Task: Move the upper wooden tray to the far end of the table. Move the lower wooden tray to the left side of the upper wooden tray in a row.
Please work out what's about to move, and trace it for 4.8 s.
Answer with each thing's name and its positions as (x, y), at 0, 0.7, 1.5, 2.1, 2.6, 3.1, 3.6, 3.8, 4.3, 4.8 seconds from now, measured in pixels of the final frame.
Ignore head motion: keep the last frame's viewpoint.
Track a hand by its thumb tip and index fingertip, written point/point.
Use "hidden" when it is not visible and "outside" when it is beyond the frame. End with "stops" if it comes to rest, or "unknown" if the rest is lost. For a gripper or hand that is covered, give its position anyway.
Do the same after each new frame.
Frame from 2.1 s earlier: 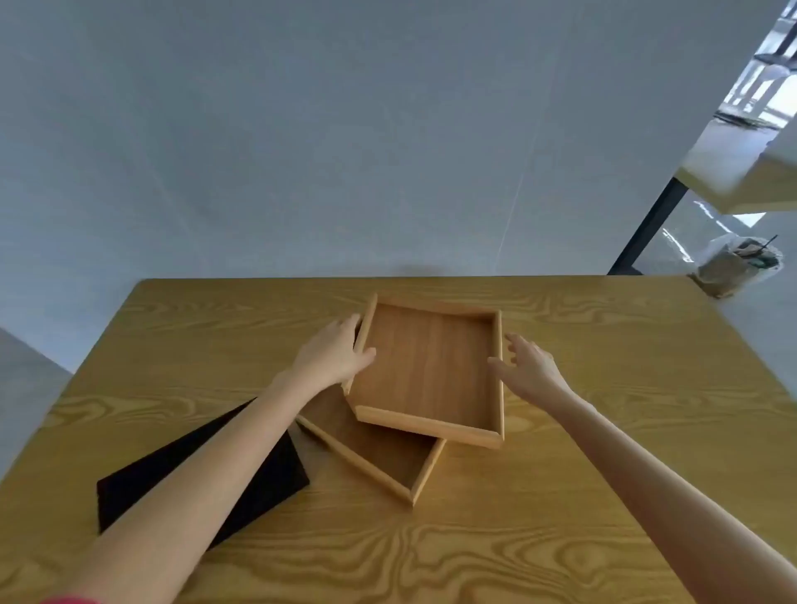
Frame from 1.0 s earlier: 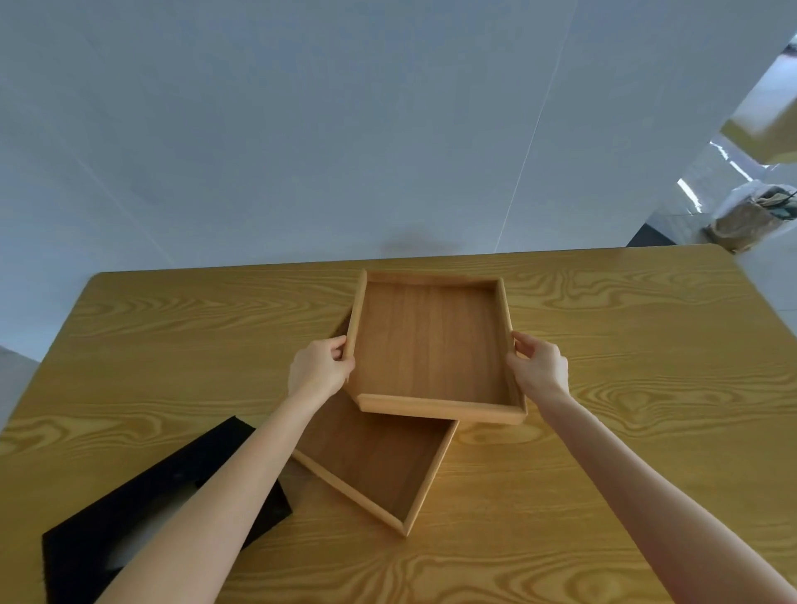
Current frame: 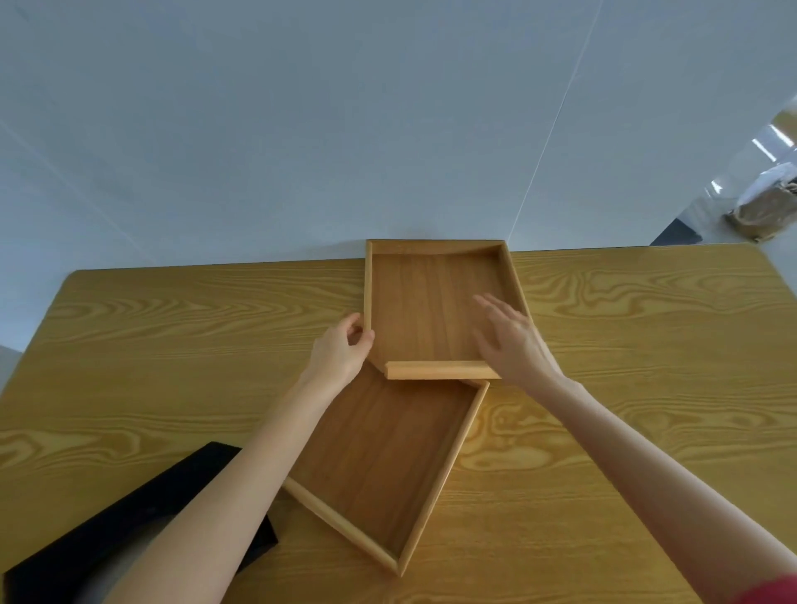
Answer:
square wooden tray: (380, 438) (366, 420) (366, 477) (372, 493) (371, 489) (370, 488) (383, 509) (391, 505) (321, 421) (268, 345)
left hand: (373, 333)/(357, 313) (448, 478)/(440, 440) outside/(402, 579) outside/(394, 599) outside/(391, 593) outside/(257, 553) outside/(251, 569) outside/(247, 565) (150, 532)/(143, 475) (126, 413)/(124, 376)
right hand: (472, 333)/(473, 296) (461, 364)/(450, 347) (468, 369)/(456, 349) (460, 372)/(445, 362) (444, 436)/(443, 393) (455, 548)/(465, 499) (478, 577)/(484, 532) (494, 571)/(500, 525) (414, 486)/(427, 442) (336, 373)/(351, 342)

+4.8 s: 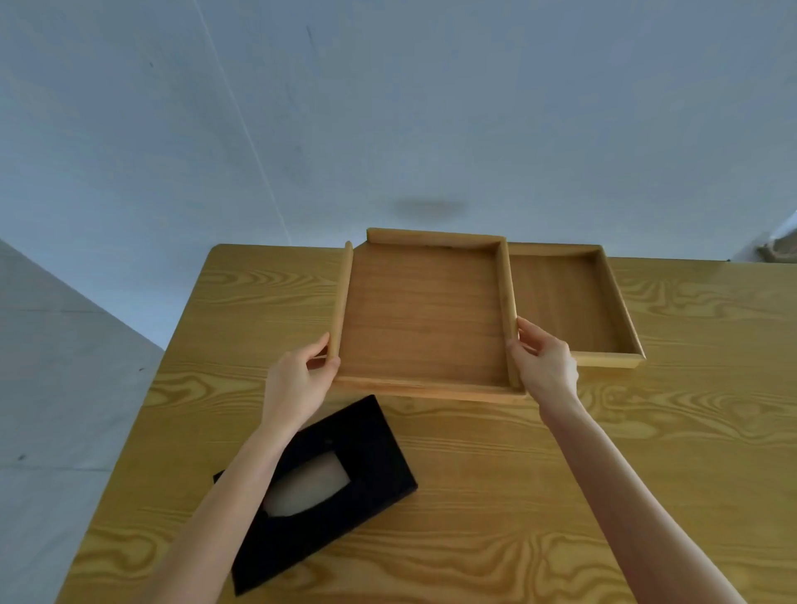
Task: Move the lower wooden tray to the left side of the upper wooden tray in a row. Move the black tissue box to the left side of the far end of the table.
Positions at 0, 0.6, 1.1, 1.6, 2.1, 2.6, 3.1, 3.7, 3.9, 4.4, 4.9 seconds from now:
square wooden tray: (426, 313) (394, 315) (392, 315) (407, 303) (417, 296) stops
black tissue box: (313, 486) (313, 486) (313, 486) (313, 486) (313, 486) (313, 486) (314, 484) (331, 464) (333, 464) (314, 445) (258, 339)
left hand: (336, 353)/(324, 325) (324, 349)/(314, 333) (327, 354)/(314, 338) (343, 334)/(333, 318) (353, 327)/(342, 311) (352, 382)/(342, 349) (315, 454)/(315, 404) (314, 433)/(314, 379) (268, 457)/(238, 413) (242, 449)/(240, 432) (190, 337)/(197, 328)
right hand: (510, 333)/(513, 312) (466, 319)/(468, 304) (458, 331)/(458, 306) (449, 355)/(431, 340) (457, 348)/(438, 336) (413, 394)/(421, 362) (360, 462)/(385, 419) (385, 466)/(415, 439) (406, 460)/(422, 442) (387, 444)/(388, 428) (310, 347)/(315, 333)

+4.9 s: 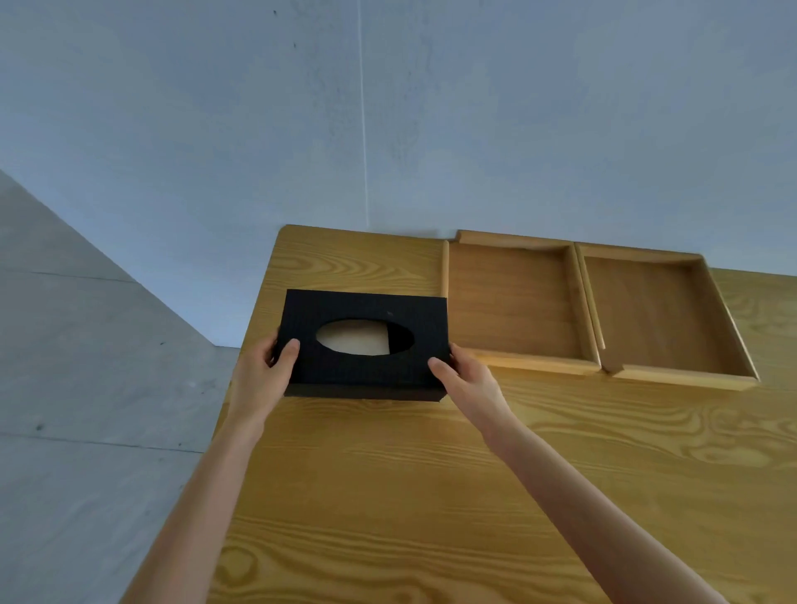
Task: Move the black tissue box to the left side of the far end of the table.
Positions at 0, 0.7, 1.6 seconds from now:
black tissue box: (365, 340) (351, 316) (336, 254)
left hand: (296, 336)/(296, 324) (333, 341)/(297, 302) (320, 290)/(302, 258)
right hand: (432, 356)/(427, 338) (394, 357)/(407, 301) (384, 298)/(381, 256)

